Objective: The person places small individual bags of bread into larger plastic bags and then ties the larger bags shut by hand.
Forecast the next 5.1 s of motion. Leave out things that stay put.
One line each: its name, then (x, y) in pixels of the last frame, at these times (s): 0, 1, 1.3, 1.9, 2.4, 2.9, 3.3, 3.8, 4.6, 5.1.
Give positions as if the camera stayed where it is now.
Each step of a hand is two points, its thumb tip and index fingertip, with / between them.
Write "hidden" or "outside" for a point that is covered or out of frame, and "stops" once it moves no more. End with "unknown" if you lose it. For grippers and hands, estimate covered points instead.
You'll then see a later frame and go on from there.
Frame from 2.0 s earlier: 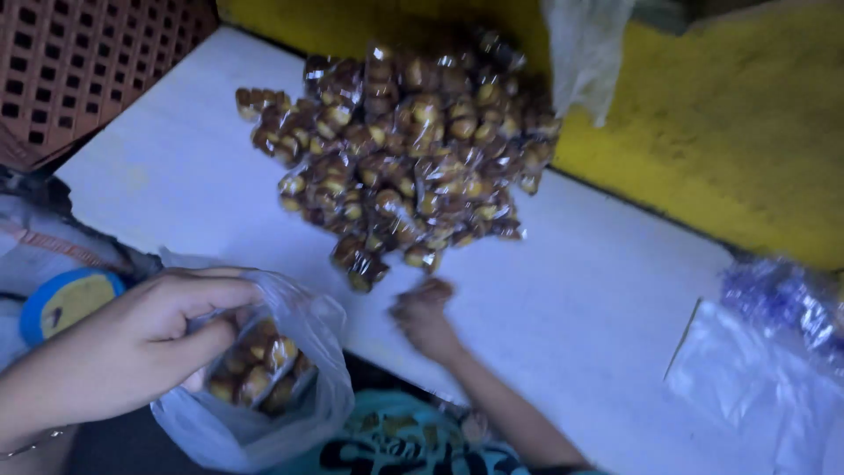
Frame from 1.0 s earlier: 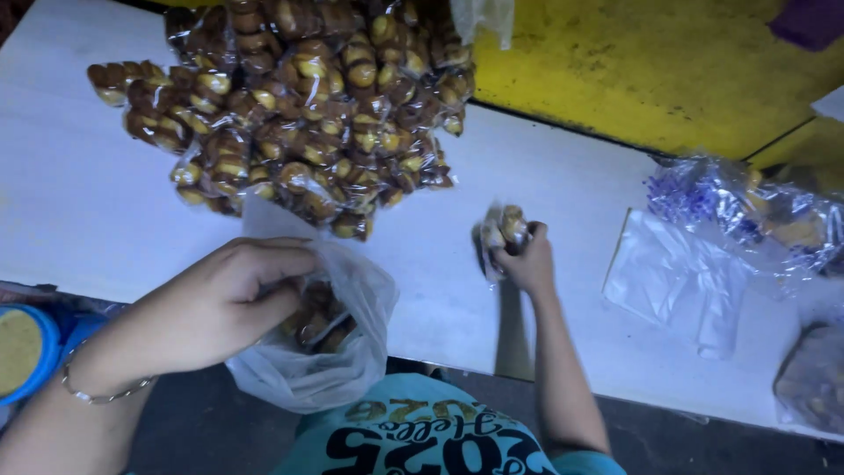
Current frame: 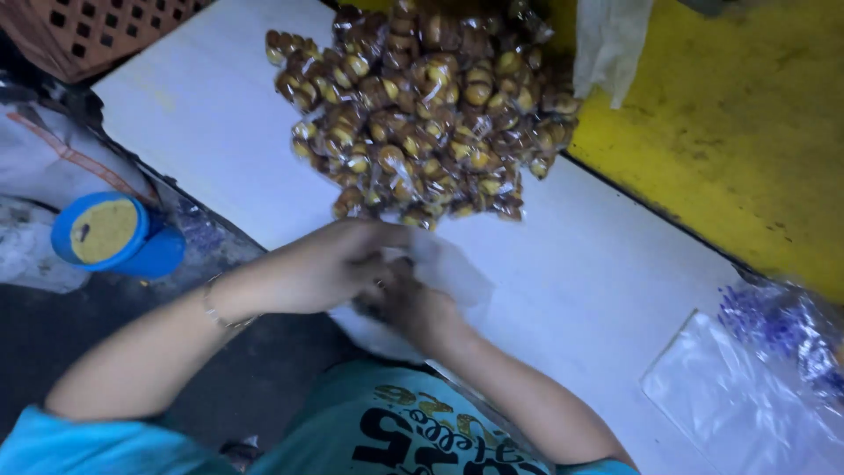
large translucent plastic bag: (415, 293) (533, 328) (492, 327) (499, 327) (487, 328) (429, 293) (443, 294) (485, 320) (369, 235) (384, 196)
small bag of bread: hidden hidden hidden hidden (402, 163) (444, 208) (474, 229) (485, 304) hidden hidden
small bag of bread: hidden hidden hidden hidden hidden hidden hidden hidden (514, 264) (384, 249)
left hand: (387, 254)/(431, 246) (503, 294)/(539, 273) (474, 251)/(492, 246) (489, 260)/(499, 264) (426, 295)/(437, 290) (400, 284)/(422, 279) (420, 271)/(441, 263) (494, 241)/(506, 252) (359, 173)/(385, 147) (398, 127)/(468, 126)
right hand: (394, 307)/(374, 293) (492, 324)/(493, 317) (468, 281)/(459, 283) (481, 339)/(472, 318) (382, 178)/(406, 147) (441, 229)/(458, 189) (462, 254)/(491, 228) (529, 385)/(489, 348) (511, 270)/(523, 253) (399, 277)/(398, 244)

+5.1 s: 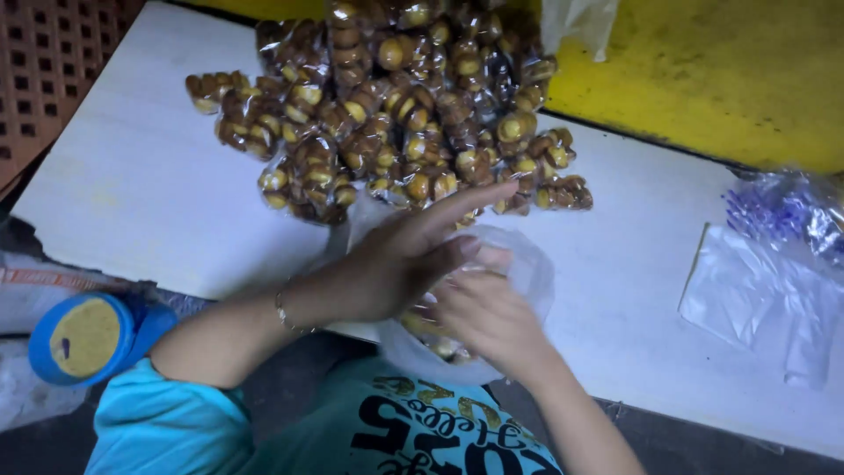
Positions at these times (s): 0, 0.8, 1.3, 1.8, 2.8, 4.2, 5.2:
large translucent plastic bag: (462, 306) (633, 347) (568, 329) (581, 299) (582, 325) (542, 326) (595, 326)
small bag of bread: hidden (724, 329) (535, 289) (603, 273) hidden hidden hidden
left hand: (472, 244)/(512, 181) (676, 287)/(663, 224) (524, 240)/(528, 218) (642, 209)/(680, 220) (556, 288)/(523, 273) (582, 267)/(563, 280) (601, 321)/(601, 314)
right hand: (463, 339)/(448, 303) (702, 352)/(710, 304) (537, 278)/(525, 280) (559, 318)/(578, 268) (658, 266)/(635, 283) (580, 300)/(571, 290) (639, 302)/(642, 279)

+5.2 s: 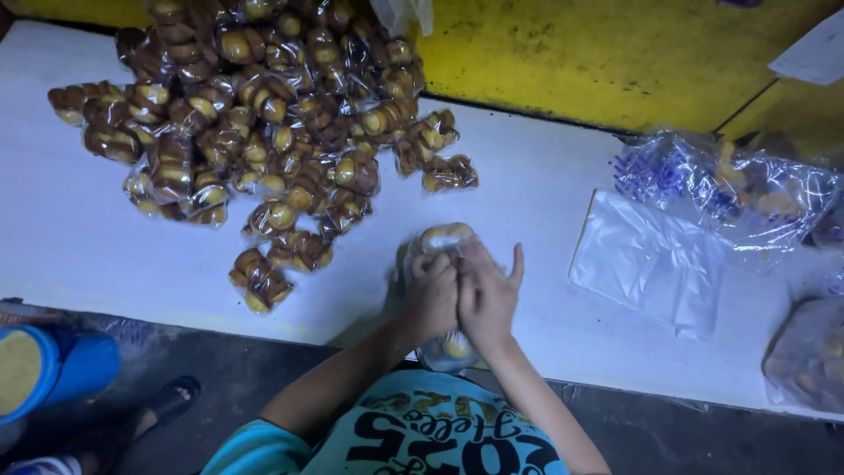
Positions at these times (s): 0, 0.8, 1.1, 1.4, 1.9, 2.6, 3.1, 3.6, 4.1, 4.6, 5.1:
large translucent plastic bag: (446, 297) (430, 289) (430, 300) (533, 322) (828, 344) (780, 327) stops
large translucent plastic bag: hidden hidden hidden hidden (659, 263) (512, 185) (504, 211) (444, 272) (446, 288) (456, 273) (413, 286)
empty translucent plastic bag: hidden hidden hidden hidden hidden (533, 186) (558, 258) (743, 392) (652, 157) stops
left hand: (462, 293)/(462, 286) (404, 273)/(411, 270) (402, 311)/(399, 312) (499, 320)/(497, 321) (643, 243)/(634, 248) (442, 255)/(444, 250) (454, 278)/(462, 264) (348, 242)/(345, 237) (436, 209)/(423, 202) (442, 187)/(442, 174) (404, 272)/(410, 276)
right hand: (471, 266)/(471, 244) (462, 270)/(463, 280) (440, 275)/(456, 276) (560, 304)/(568, 310) (796, 313)/(830, 312) (532, 250)/(527, 249) (506, 277)/(514, 273) (659, 294)/(658, 281) (465, 206)/(470, 182) (459, 202)/(471, 173) (491, 273)/(476, 285)

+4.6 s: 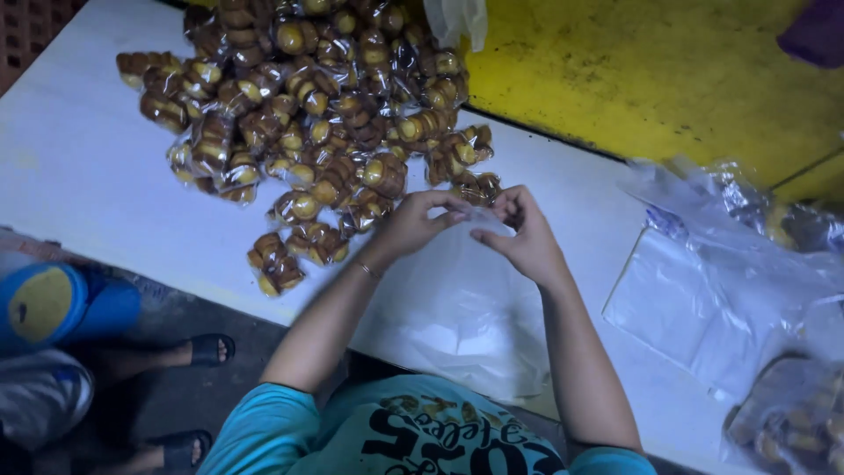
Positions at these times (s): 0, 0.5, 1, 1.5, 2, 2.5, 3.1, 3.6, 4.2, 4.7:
large translucent plastic bag: (462, 306) (413, 317) (486, 375) (552, 320) (550, 280) (425, 307) (428, 320) (411, 320) (505, 372) (525, 362)
small bag of bread: (479, 187) (479, 187) (479, 187) (479, 187) (479, 187) (479, 187) (463, 186) (474, 203) (695, 411) (771, 430)
left hand: (463, 216)/(465, 203) (407, 301)/(412, 306) (428, 317)/(417, 327) (520, 257)/(514, 264) (495, 319)/(519, 299) (384, 285)/(387, 273) (377, 286)/(387, 284) (379, 279)/(380, 282) (471, 328)/(468, 325) (491, 320)/(480, 330)
right hand: (477, 234)/(495, 208) (493, 321)/(476, 329) (637, 374)/(615, 378) (629, 370)/(625, 378) (582, 345)/(590, 349) (479, 339)/(464, 322) (448, 181)/(452, 170) (472, 193)/(478, 175) (702, 416)/(757, 404) (774, 440)/(837, 439)

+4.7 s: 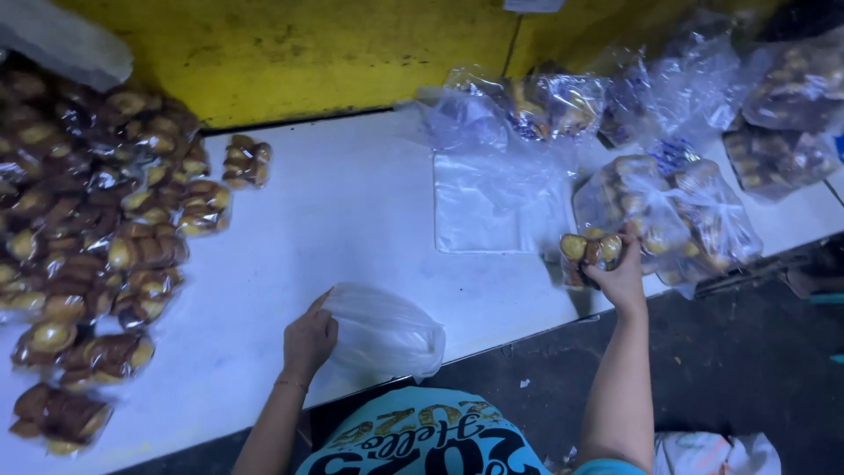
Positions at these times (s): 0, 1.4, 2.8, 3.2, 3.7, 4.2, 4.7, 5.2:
large translucent plastic bag: (382, 332) (386, 343) (97, 382) outside (134, 364) (162, 453) (90, 393) (256, 330)
small bag of bread: (589, 256) (539, 277) hidden hidden hidden hidden hidden hidden
small bag of bread: (247, 161) (247, 161) (247, 161) (240, 176) (392, 300) (177, 425) hidden hidden
small bag of bread: (202, 207) (202, 207) (209, 206) (99, 389) hidden hidden hidden hidden
small bag of bread: hidden hidden hidden hidden hidden hidden (273, 285) (247, 314)
left hand: (331, 317)/(326, 333) (337, 320)/(334, 319) (44, 413)/(60, 411) outside (149, 311)/(149, 318) (63, 441)/(122, 424) (67, 366)/(122, 332) (197, 278)/(221, 253)
right hand: (580, 265)/(614, 236) (541, 292)/(557, 254) (180, 212)/(211, 194) (207, 186)/(231, 154) (283, 335)/(281, 294) (208, 309)/(181, 309) (242, 291)/(264, 250) (235, 309)/(213, 306)

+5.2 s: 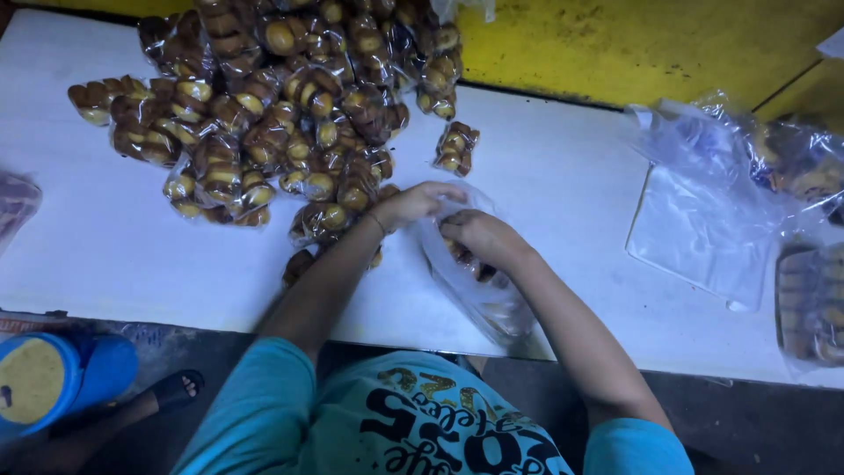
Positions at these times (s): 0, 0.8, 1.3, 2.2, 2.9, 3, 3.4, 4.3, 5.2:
large translucent plastic bag: (475, 270) (472, 292) (469, 309) (521, 282) (378, 355) (355, 342) (341, 260) (402, 339) (542, 287)
small bag of bread: hidden hidden hidden hidden (395, 133) (368, 114) (342, 141) hidden hidden
small bag of bread: hidden hidden hidden hidden hidden hidden hidden (363, 152) (517, 274)
left hand: (442, 208)/(471, 194) (431, 266)/(448, 246) (439, 270)/(444, 266) (503, 203)/(519, 204) (292, 324)/(266, 271) (270, 300)/(251, 246) (304, 208)/(300, 142) (331, 296)/(308, 234) (500, 218)/(510, 191)
right hand: (458, 246)/(443, 236) (436, 145)/(449, 152) (335, 155)/(343, 164) (541, 328)/(514, 324) (398, 152)/(390, 118) (367, 136)/(371, 99) (352, 171)/(356, 116) (449, 231)/(423, 248) (514, 262)/(505, 259)

